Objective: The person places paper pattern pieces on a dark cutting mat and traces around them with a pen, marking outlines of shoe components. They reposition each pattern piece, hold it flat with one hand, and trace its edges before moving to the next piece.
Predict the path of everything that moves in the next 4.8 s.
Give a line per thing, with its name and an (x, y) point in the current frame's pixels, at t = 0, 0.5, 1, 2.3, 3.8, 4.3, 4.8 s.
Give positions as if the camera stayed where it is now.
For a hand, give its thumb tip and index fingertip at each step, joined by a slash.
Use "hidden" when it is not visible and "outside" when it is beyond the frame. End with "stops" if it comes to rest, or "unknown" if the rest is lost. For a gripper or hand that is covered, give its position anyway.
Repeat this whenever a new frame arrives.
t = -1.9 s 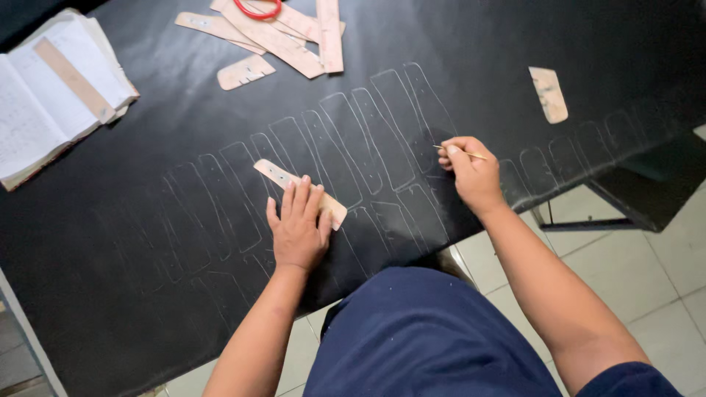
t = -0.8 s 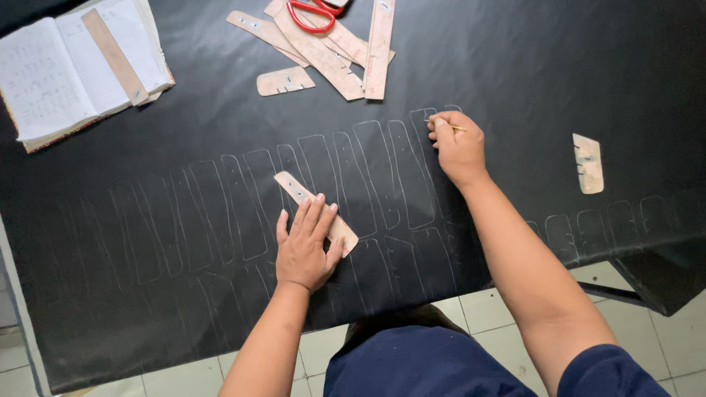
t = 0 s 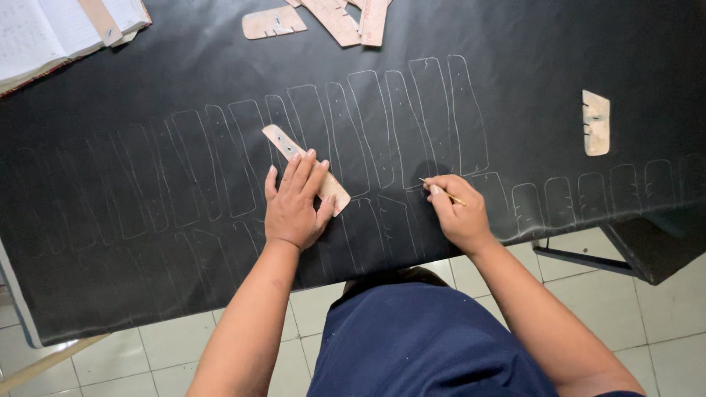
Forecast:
thin gold pen: (443, 192) (425, 144) (393, 83) (396, 188) (348, 86) (349, 185) (346, 200)
long tapered paper pattern piece: (307, 168) (310, 169) (312, 170) (307, 166) (200, 209) stops
left hand: (330, 198)/(324, 162) (335, 199)/(327, 164) (339, 198)/(329, 164) (336, 196)/(325, 165) (230, 226)/(215, 199) stops
right hand: (436, 189)/(429, 184) (415, 141)/(407, 136) (382, 80)/(376, 75) (385, 187)/(379, 191) (337, 84)/(332, 83) (340, 183)/(335, 186) (335, 199)/(332, 197)

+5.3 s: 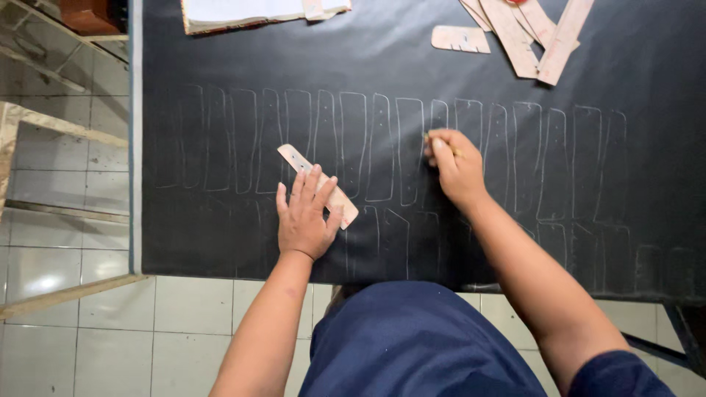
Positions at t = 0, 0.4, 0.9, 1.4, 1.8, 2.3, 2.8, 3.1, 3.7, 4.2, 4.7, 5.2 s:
thin gold pen: (445, 144) (433, 110) (424, 164) (408, 203) (411, 177) (390, 108) (391, 119) (376, 187) (359, 213) (361, 206) (338, 114) (345, 133)
long tapered paper pattern piece: (318, 185) (318, 185) (319, 184) (319, 185) (319, 186) (234, 178) (225, 159) stops
right hand: (438, 142)/(430, 138) (426, 106)/(419, 102) (420, 159)/(411, 161) (399, 201)/(393, 196) (402, 174)/(394, 171) (384, 104)/(379, 100) (387, 113)/(380, 111) (370, 182)/(365, 176) (355, 205)/(352, 198) (355, 197)/(351, 191) (330, 106)/(328, 100) (337, 125)/(331, 122)

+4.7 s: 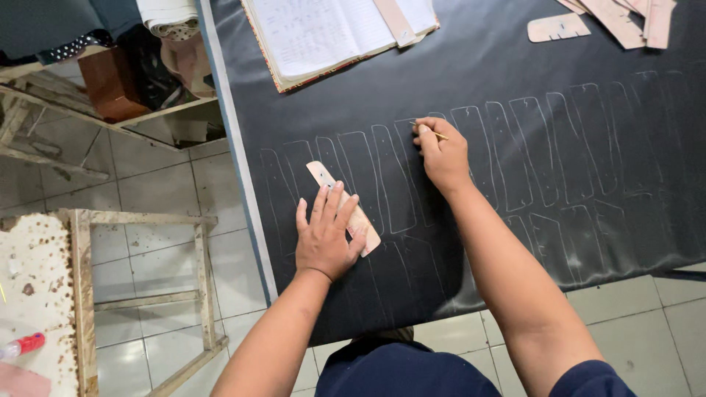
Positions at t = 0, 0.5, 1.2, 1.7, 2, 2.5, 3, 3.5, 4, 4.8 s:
thin gold pen: (432, 132) (446, 150) (432, 237) (402, 171) (381, 142) (391, 174) (370, 207) (436, 206) (378, 239) (386, 233)
long tapered paper pattern piece: (343, 207) (344, 207) (343, 205) (342, 210) (343, 209) (342, 210) (345, 193) (427, 185) stops
left hand: (362, 232)/(354, 197) (364, 231)/(356, 197) (364, 229)/(357, 196) (366, 228)/(354, 200) (368, 229)/(355, 200) (360, 228)/(347, 197) (344, 219)/(330, 191) (291, 217)/(281, 194) (298, 220)/(281, 196) (300, 220)/(282, 196)
right hand: (424, 127)/(416, 121) (436, 144)/(427, 143) (424, 232)/(418, 227) (394, 169)/(387, 162) (371, 138)/(366, 133) (382, 173)/(373, 164) (366, 229)/(365, 206) (419, 238)/(443, 188) (367, 239)/(362, 229) (375, 233)/(370, 228)

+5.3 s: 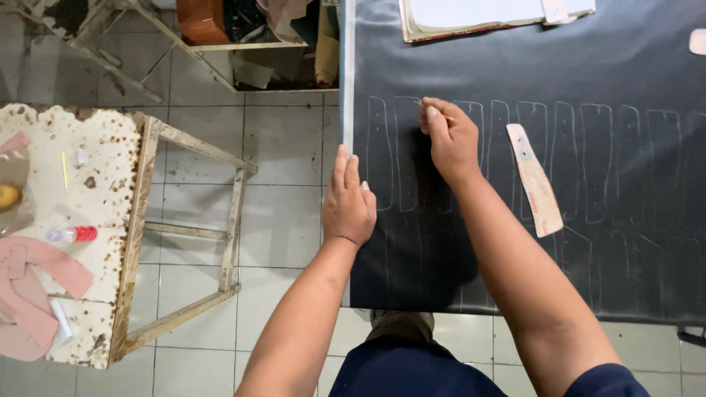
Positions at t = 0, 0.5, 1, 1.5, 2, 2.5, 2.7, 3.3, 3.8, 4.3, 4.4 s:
thin gold pen: (440, 112) (434, 111) (413, 206) (405, 213) hidden hidden hidden hidden outside outside outside
long tapered paper pattern piece: (534, 180) (534, 180) (534, 180) (534, 180) (534, 180) (527, 179) (553, 194) outside outside outside outside
left hand: (365, 186)/(352, 156) (364, 188)/(353, 158) (372, 180)/(354, 153) (375, 180)/(361, 154) (368, 180)/(357, 155) (355, 176)/(343, 151) (347, 174)/(337, 149) (439, 179)/(427, 157) (655, 233)/(651, 198) stops
right hand: (431, 110)/(424, 101) (426, 107)/(419, 103) (405, 203)/(395, 201) (396, 212)/(389, 205) (457, 203)/(443, 208) (516, 216)/(550, 198) (532, 224)/(549, 222) outside outside outside outside

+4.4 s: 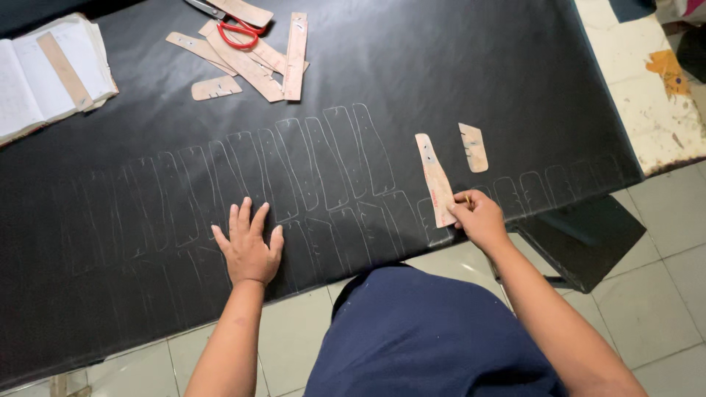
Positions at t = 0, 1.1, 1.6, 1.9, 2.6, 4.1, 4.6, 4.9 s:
thin gold pen: (467, 202) (485, 155) (474, 152) (473, 167) (592, 159) hidden hidden hidden
long tapered paper pattern piece: (437, 181) (348, 161) stops
short notched paper pattern piece: (473, 148) (470, 146) (454, 152) (454, 161) (576, 137) (563, 134) (587, 133) (572, 129)
left hand: (280, 230)/(264, 206) (355, 218)/(334, 194) (391, 218)/(375, 194) (388, 220)/(371, 197) (373, 225)/(356, 200) (433, 211)/(418, 189) (511, 200)/(495, 176) (510, 201)/(495, 178)
right hand: (451, 208)/(453, 203) (465, 173)/(486, 149) (460, 162)/(468, 158) (462, 173)/(466, 169) (573, 158)/(584, 158) (570, 149)/(566, 152) (599, 143)/(595, 147) (583, 144)/(579, 141)

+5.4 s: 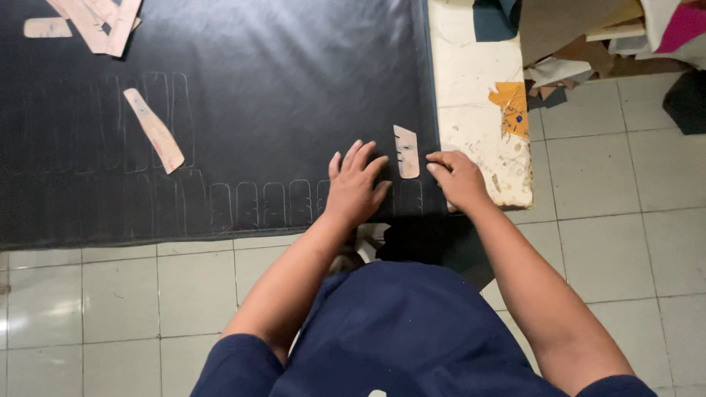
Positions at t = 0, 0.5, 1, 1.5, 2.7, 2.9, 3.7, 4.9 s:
thin gold pen: hidden (426, 165) hidden hidden hidden hidden hidden (427, 130)
short notched paper pattern piece: (406, 152) (407, 152) (419, 148) (408, 148) stops
left hand: (386, 185)/(383, 159) (400, 180)/(396, 152) (397, 182)/(394, 153) (395, 177)/(395, 150) (399, 177)/(396, 152) (400, 176)/(396, 152) (401, 176)/(397, 152) (417, 189)/(406, 154)
right hand: (430, 166)/(429, 157) (409, 172)/(415, 166) (418, 155)/(425, 151) (429, 171)/(422, 156) (428, 177)/(420, 162) (428, 176)/(420, 160) (427, 178)/(421, 161) (426, 133)/(426, 132)

